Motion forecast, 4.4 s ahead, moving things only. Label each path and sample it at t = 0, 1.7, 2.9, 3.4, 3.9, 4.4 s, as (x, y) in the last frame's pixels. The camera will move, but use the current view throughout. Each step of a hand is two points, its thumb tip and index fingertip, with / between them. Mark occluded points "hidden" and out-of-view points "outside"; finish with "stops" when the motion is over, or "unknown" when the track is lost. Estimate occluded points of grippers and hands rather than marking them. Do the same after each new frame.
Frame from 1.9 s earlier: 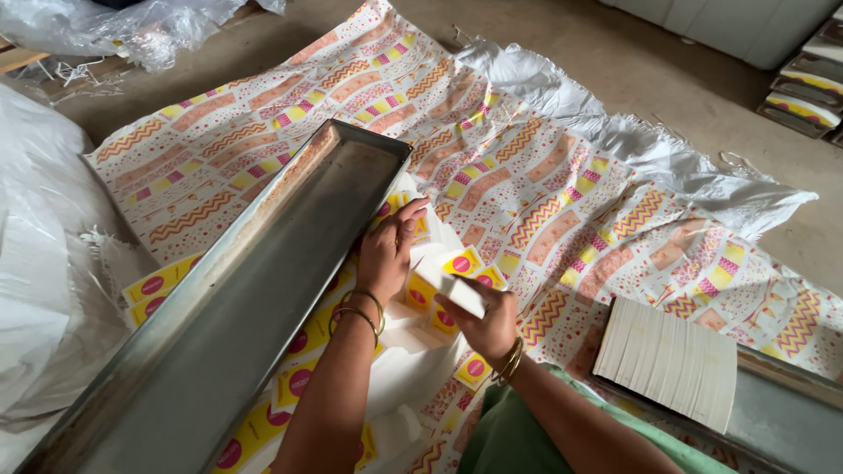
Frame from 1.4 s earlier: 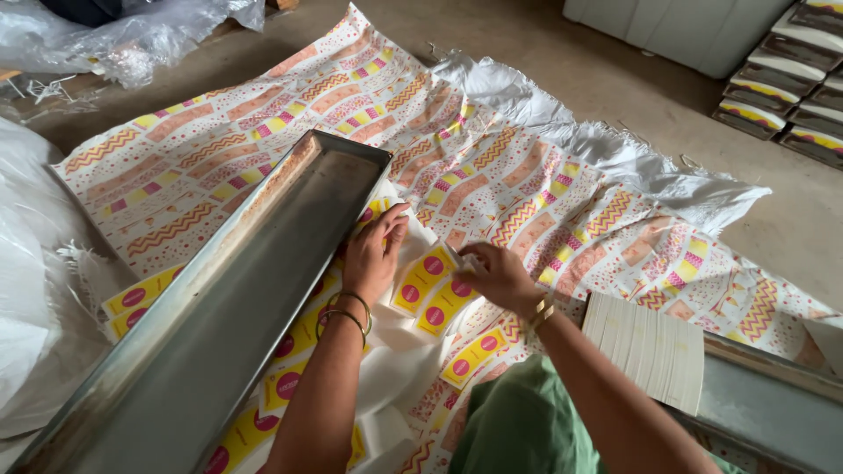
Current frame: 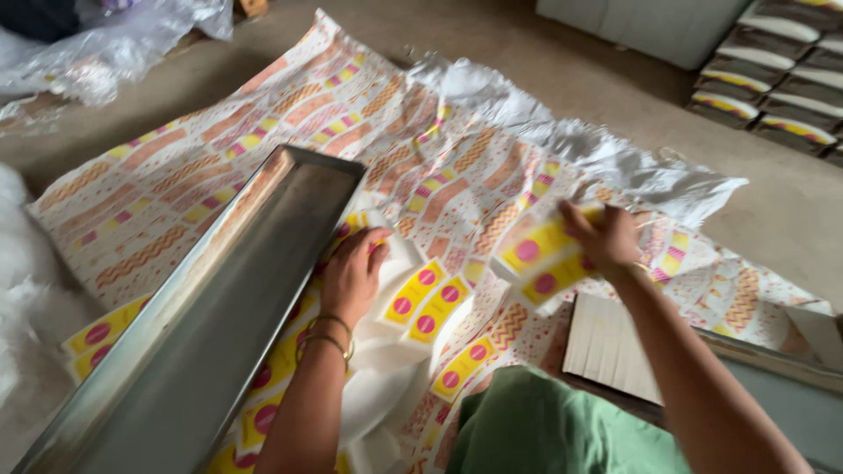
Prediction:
stack of yellow printed paper cup blanks: (549, 257) outside outside outside outside outside
left hand: (388, 243)/(387, 231) outside outside outside (779, 460)/(754, 439) outside
right hand: (563, 211)/(571, 232) outside outside outside outside outside

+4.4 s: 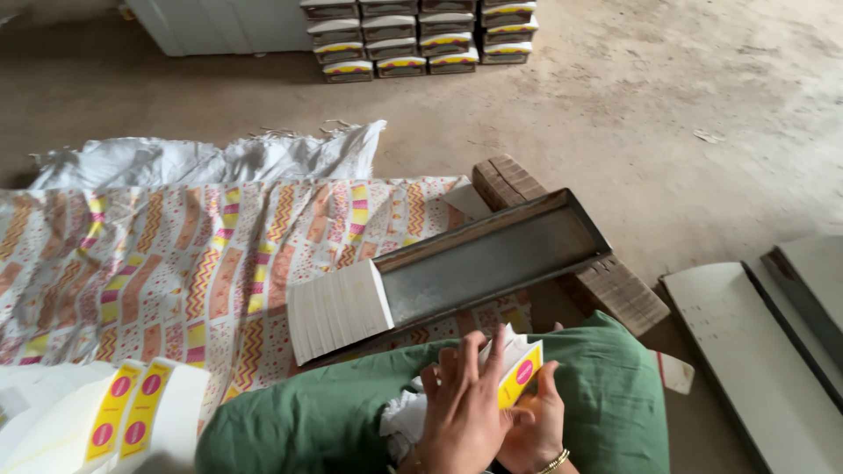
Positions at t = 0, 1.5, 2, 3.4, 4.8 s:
stack of yellow printed paper cup blanks: (514, 370) (612, 390) (655, 417) (609, 387) (635, 413)
left hand: (522, 415)/(499, 322) (573, 397)/(563, 348) (651, 377)/(628, 337) (536, 361)/(553, 327) (659, 380)/(634, 351)
right hand: (559, 358)/(509, 334) (600, 416)/(626, 352) (694, 432)/(707, 366) (611, 423)/(644, 369) (613, 425)/(649, 384)

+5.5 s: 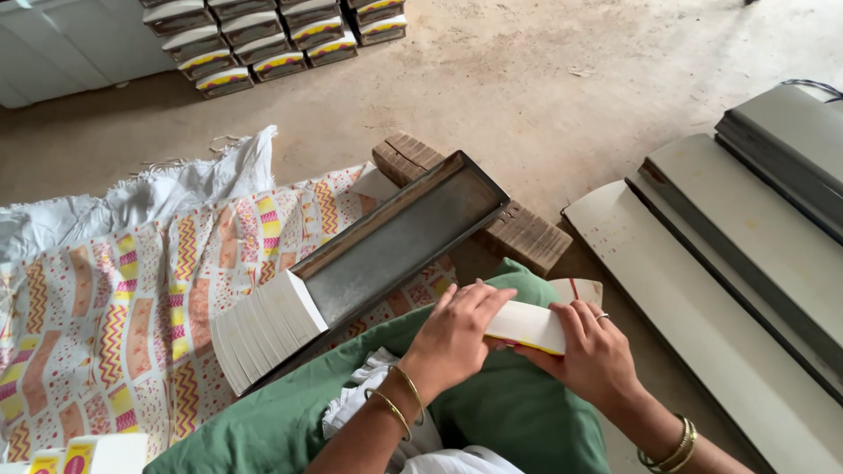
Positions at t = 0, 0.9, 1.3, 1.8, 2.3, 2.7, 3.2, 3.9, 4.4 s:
stack of yellow printed paper cup blanks: (526, 327) (324, 285) (304, 289) stops
left hand: (497, 343)/(509, 289) (237, 323)/(225, 295) (249, 320)/(240, 288) (328, 340)/(293, 294) (328, 341)/(289, 292) (333, 334)/(296, 288) (345, 327)/(310, 276) (303, 336)/(295, 290) (304, 336)/(307, 294)
right hand: (522, 348)/(557, 310) (314, 293)/(339, 275) (293, 298)/(322, 275) (310, 270)/(323, 263) (308, 269)/(320, 264) (310, 272)/(321, 268) (315, 271)/(317, 270) (310, 274)/(315, 270) (306, 279)/(310, 273)

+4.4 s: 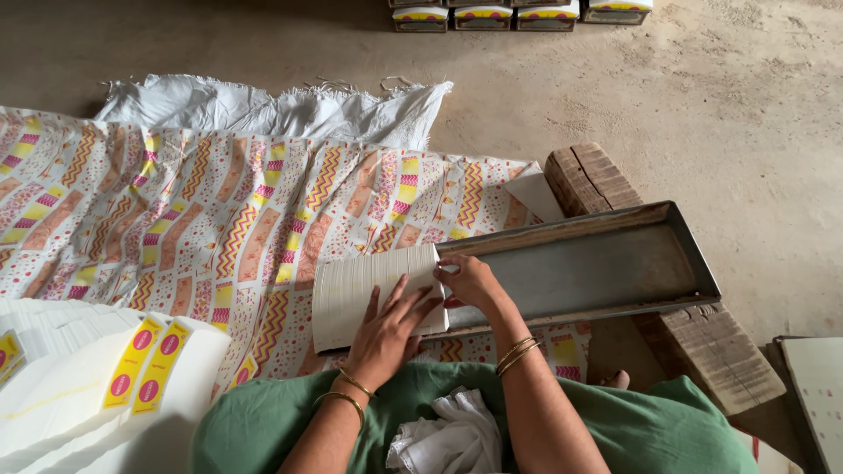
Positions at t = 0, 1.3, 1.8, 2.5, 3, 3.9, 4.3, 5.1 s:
stack of yellow printed paper cup blanks: (433, 288) (429, 288) (437, 285) (413, 284) stops
stack of yellow printed paper cup blanks: (146, 365) (146, 365) (146, 365) (152, 349) (195, 345) (134, 363) (146, 348) (107, 377)
left hand: (412, 334)/(433, 296) (434, 284)/(416, 244) (310, 297)/(292, 277) (175, 349)/(152, 326) (114, 352)/(102, 322) (82, 343)/(56, 303) (75, 336)/(40, 301) (38, 334)/(26, 309)
right hand: (435, 272)/(440, 264) (442, 301)/(433, 252) (453, 289)/(444, 255) (232, 310)/(232, 316) (172, 318)/(191, 318) (127, 348)/(135, 334) (156, 360)/(157, 342) (111, 391)/(89, 366)

